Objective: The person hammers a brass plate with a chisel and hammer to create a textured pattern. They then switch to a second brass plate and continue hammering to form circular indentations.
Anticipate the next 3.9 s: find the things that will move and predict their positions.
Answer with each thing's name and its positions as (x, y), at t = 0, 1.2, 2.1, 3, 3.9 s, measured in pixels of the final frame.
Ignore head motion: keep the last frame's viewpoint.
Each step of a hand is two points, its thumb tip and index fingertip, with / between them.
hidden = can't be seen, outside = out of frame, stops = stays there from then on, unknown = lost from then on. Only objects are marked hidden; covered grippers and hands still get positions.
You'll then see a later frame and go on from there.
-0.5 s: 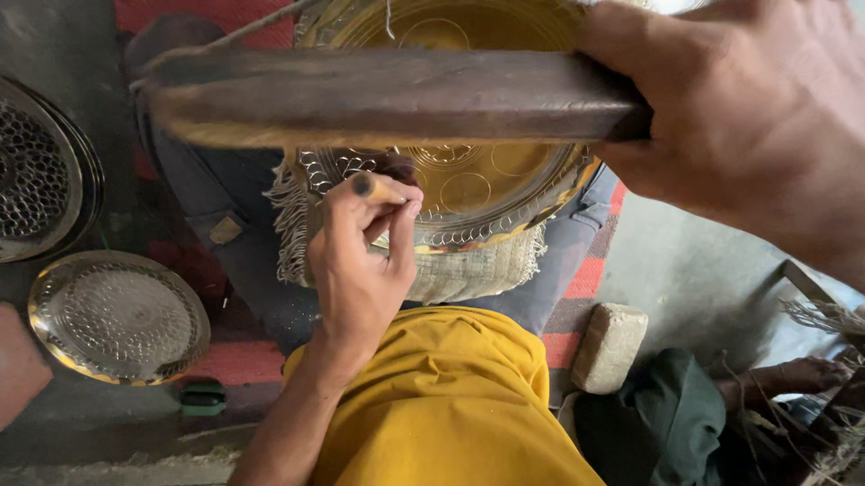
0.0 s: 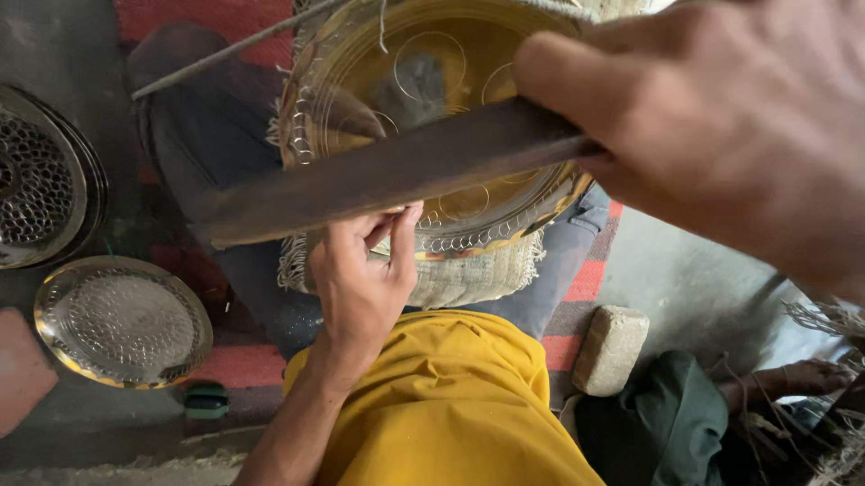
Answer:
dark wooden bat-shaped hammer: (412, 165) (705, 218) (623, 232) (452, 109) (425, 126)
small chisel punch: hidden (508, 200) (504, 223) (400, 185) (431, 179)
left hand: (413, 210)/(387, 197) (453, 196)/(514, 179) (434, 199)/(503, 201) (423, 206)/(406, 179) (435, 203)/(429, 174)
right hand: (552, 143)/(550, 83) (582, 222)/(584, 242) (573, 253)/(590, 260) (608, 128)/(621, 97) (619, 135)/(647, 113)

